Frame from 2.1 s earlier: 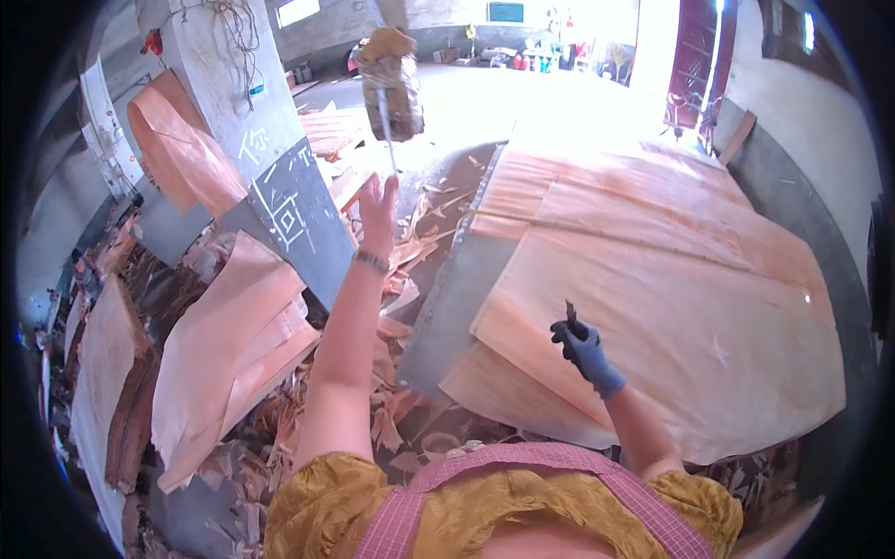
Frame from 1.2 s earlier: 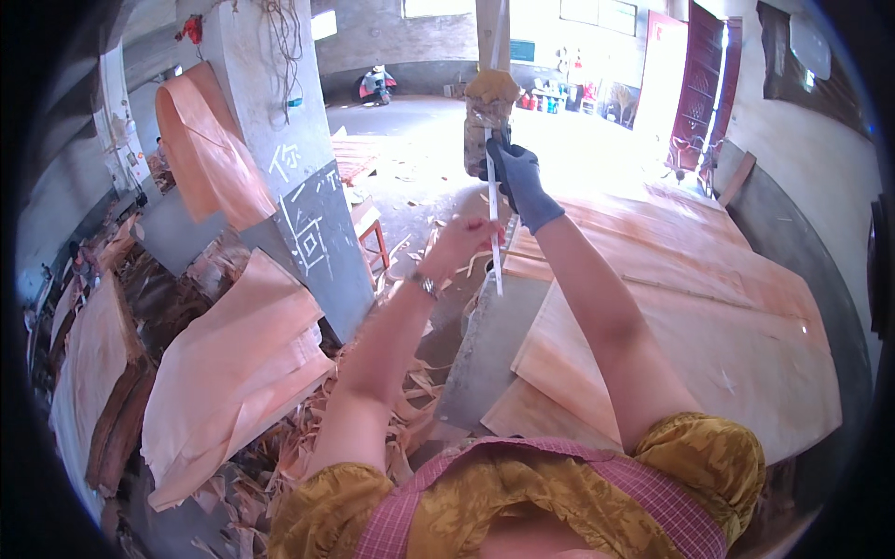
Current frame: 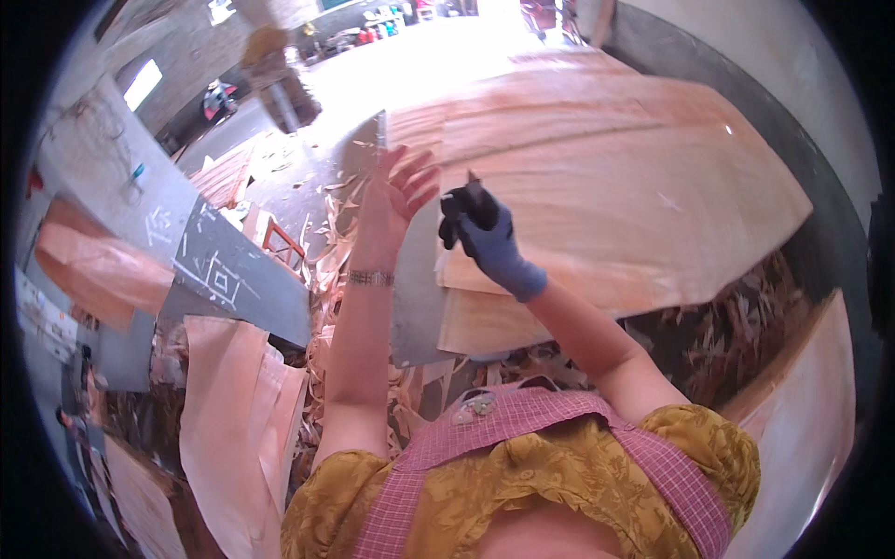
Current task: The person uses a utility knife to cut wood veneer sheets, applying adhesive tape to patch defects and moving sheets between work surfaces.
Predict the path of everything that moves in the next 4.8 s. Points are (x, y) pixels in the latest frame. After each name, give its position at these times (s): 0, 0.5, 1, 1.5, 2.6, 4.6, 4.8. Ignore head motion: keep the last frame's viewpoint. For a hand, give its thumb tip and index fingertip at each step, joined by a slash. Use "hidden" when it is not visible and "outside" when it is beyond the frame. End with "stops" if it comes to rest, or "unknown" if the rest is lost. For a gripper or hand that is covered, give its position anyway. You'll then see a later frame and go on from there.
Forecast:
utility knife: (477, 196) (703, 262) (753, 273) (769, 212) (760, 175) (750, 155) (752, 168)
white tape strip: (443, 259) (681, 301) (736, 247) (749, 189) (753, 168) stops
left hand: (379, 147)/(417, 155) (688, 253)/(680, 256) (726, 221)/(722, 223) (736, 169)/(731, 171) (729, 153)/(720, 138) (748, 159)/(745, 150) (757, 172)/(756, 160)
right hand: (447, 210)/(449, 202) (693, 270)/(687, 260) (748, 273)/(744, 269) (766, 212)/(762, 214) (761, 177)/(761, 180) (752, 159)/(752, 163) (753, 171)/(756, 173)

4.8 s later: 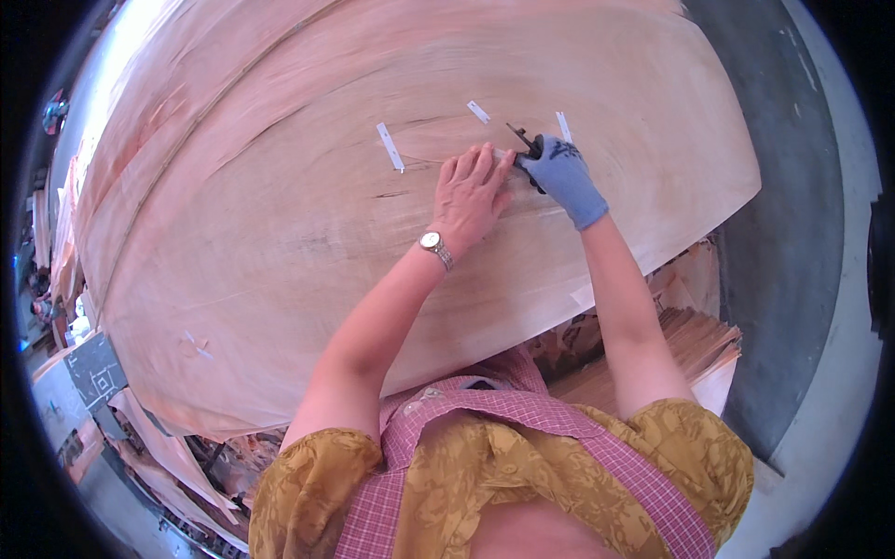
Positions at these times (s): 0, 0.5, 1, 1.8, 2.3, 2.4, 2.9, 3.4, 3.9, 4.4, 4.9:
utility knife: (526, 141) (566, 185) (561, 189) (534, 161) (522, 167) (522, 166) (543, 157) (338, 112) (300, 86) (312, 102) (243, 387)
white tape strip: (509, 157) (539, 195) (535, 196) (503, 176) (496, 183) hidden hidden hidden (292, 113) (291, 117) hidden
left hand: (504, 188)/(511, 151) (486, 197)/(486, 167) (481, 184)/(482, 170) (482, 191)/(478, 182) (487, 188)/(488, 177) (488, 195)/(496, 180) (486, 216)/(494, 197) (276, 138)/(264, 119) (279, 134)/(268, 111) (221, 270)/(194, 256) (305, 475)/(302, 476)
right hand: (522, 155)/(537, 156) (550, 202)/(546, 204) (545, 204)/(541, 204) (517, 176)/(516, 178) (508, 180)/(509, 183) (508, 180)/(509, 184) (543, 173)/(545, 169) (326, 138)/(337, 138) (290, 111)/(308, 110) (298, 128)/(316, 130) (242, 392)/(244, 383)

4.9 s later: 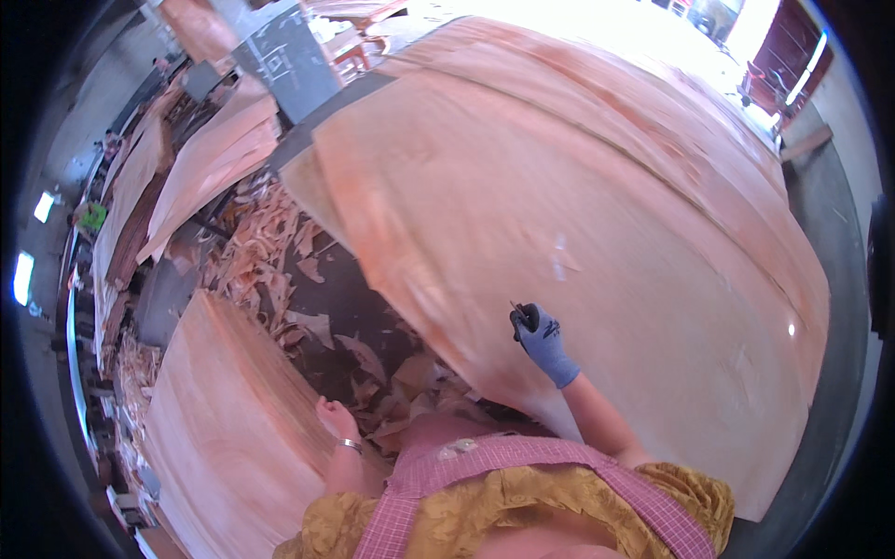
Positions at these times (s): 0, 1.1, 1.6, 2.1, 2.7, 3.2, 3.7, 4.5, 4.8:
utility knife: (522, 313) (308, 177) (251, 201) (244, 231) (235, 216) (253, 184) (333, 122) (310, 120) (306, 143)
large patched veneer sheet: (594, 245) (594, 245) (329, 112) (371, 105) (419, 127) (382, 107) (396, 82) (449, 103) (346, 150)
long bamboo stick: (622, 151) (622, 151) (622, 151) (622, 151) (622, 151) (622, 151) (411, 71) (411, 97) (353, 140)
left hand: (337, 398)/(326, 391) (220, 227)/(224, 228) (277, 131)/(282, 132) (335, 112)/(337, 117) (394, 114)/(398, 122) (354, 131)/(353, 132) (344, 96)/(355, 92) (439, 72)/(447, 70) (391, 79)/(396, 83)
right hand: (517, 314)/(522, 312) (315, 179)/(323, 167) (251, 206)/(254, 195) (239, 237)/(245, 233) (227, 217)/(229, 222) (250, 184)/(253, 187) (332, 117)/(334, 121) (320, 112)/(318, 119) (308, 137)/(308, 144)

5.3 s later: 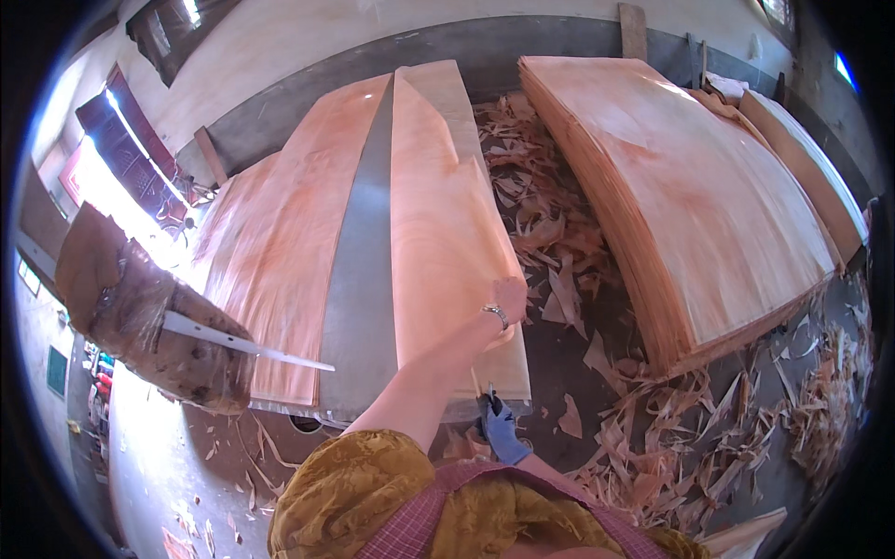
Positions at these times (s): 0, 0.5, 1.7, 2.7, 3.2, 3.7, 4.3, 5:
utility knife: (494, 401) (506, 365) (797, 256) (814, 239) (805, 271) (805, 274) (803, 276) (798, 282)
large patched veneer sheet: (447, 224) (487, 226) (708, 192) (749, 182) (740, 189) (739, 198) (734, 215) (736, 236)
left hand: (517, 301)/(517, 295) (572, 305)/(557, 302) (594, 312)/(596, 310) (695, 287)/(697, 288) (699, 313)/(694, 310) (695, 317)/(690, 314) (704, 310)/(697, 307) (694, 332)/(694, 337)
right hand: (479, 401)/(479, 401) (493, 368)/(506, 350) (795, 252)/(801, 272) (811, 238)/(808, 240) (801, 270)/(799, 268) (802, 273)/(800, 271) (799, 274)/(797, 272) (795, 280)/(794, 275)

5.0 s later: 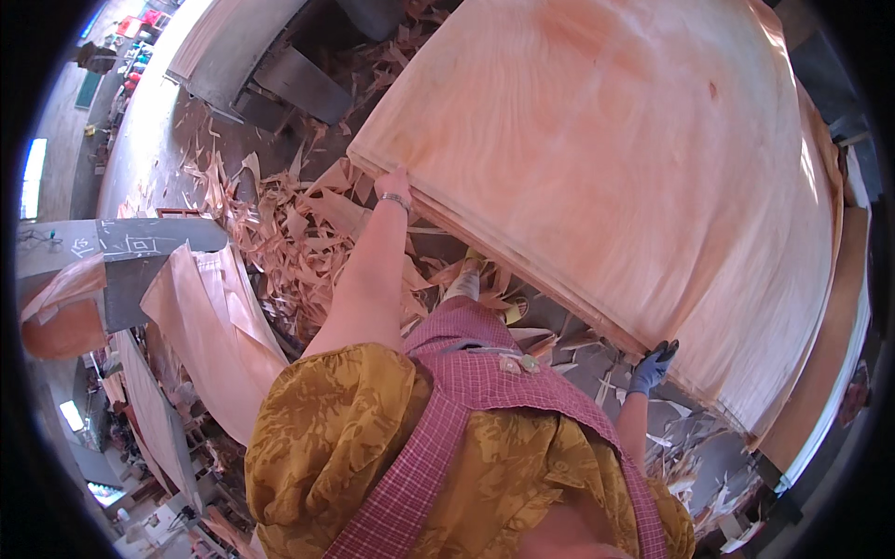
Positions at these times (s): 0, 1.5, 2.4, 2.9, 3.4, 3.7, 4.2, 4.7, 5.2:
utility knife: (666, 351) (652, 355) (650, 350) (626, 409) (664, 477) (647, 371) (503, 239) (448, 169) (436, 97)
large patched veneer sheet: (594, 140) (583, 165) (613, 162) (632, 122) stops
long bamboo stick: hidden hidden hidden (642, 386) (775, 353) (754, 213) (612, 59) (547, 32) outside
left hand: (403, 166)/(402, 173) (379, 162)/(382, 172) (499, 235)/(501, 191) (497, 233)/(496, 189) (501, 234)/(502, 196) (499, 207)/(499, 176) (379, 113)/(391, 91) (306, 103)/(313, 92) outside
right hand: (664, 343)/(675, 339) (649, 347)/(663, 350) (647, 349)/(661, 360) (626, 398)/(626, 405) (665, 467)/(668, 471) (641, 363)/(641, 363) (490, 221)/(486, 228) (443, 157)/(435, 166) (442, 84)/(432, 93)

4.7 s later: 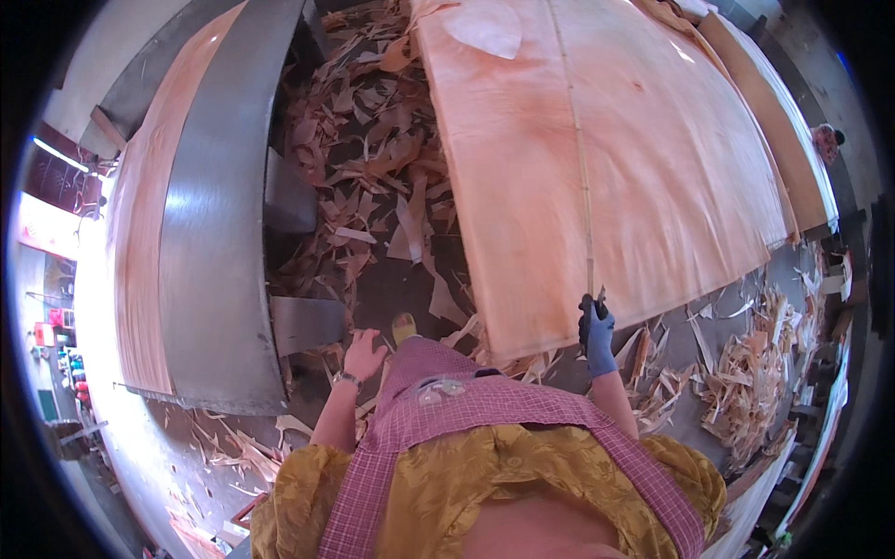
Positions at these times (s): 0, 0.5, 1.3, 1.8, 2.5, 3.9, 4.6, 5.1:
utility knife: (600, 303) (556, 260) (528, 226) (502, 214) (556, 178) (225, 301) (165, 384) (159, 346)
long bamboo stick: (580, 147) (578, 80) (598, 82) (603, 91) (578, 40) (127, 237) (129, 363) (94, 321)
torn veneer scrap: (408, 35) (408, 35) (452, 22) (452, 32) (359, 152) hidden hidden hidden
large plain veneer sheet: (143, 210) (143, 210) (143, 210) (143, 210) (143, 210) (143, 210) (143, 210) (151, 241)
left hand: (382, 348)/(375, 332) (366, 177)/(364, 170) (444, 17)/outside (437, 15)/(439, 14) (340, 117)/(336, 127) (296, 537)/(299, 538) (153, 418)/(163, 413) (132, 405)/(139, 411)
right hand: (588, 298)/(584, 309) (544, 245)/(538, 258) (521, 220)/(517, 227) (494, 209)/(491, 217) (548, 168)/(545, 182) (213, 308)/(230, 317) (158, 389)/(167, 374) (156, 353)/(161, 338)

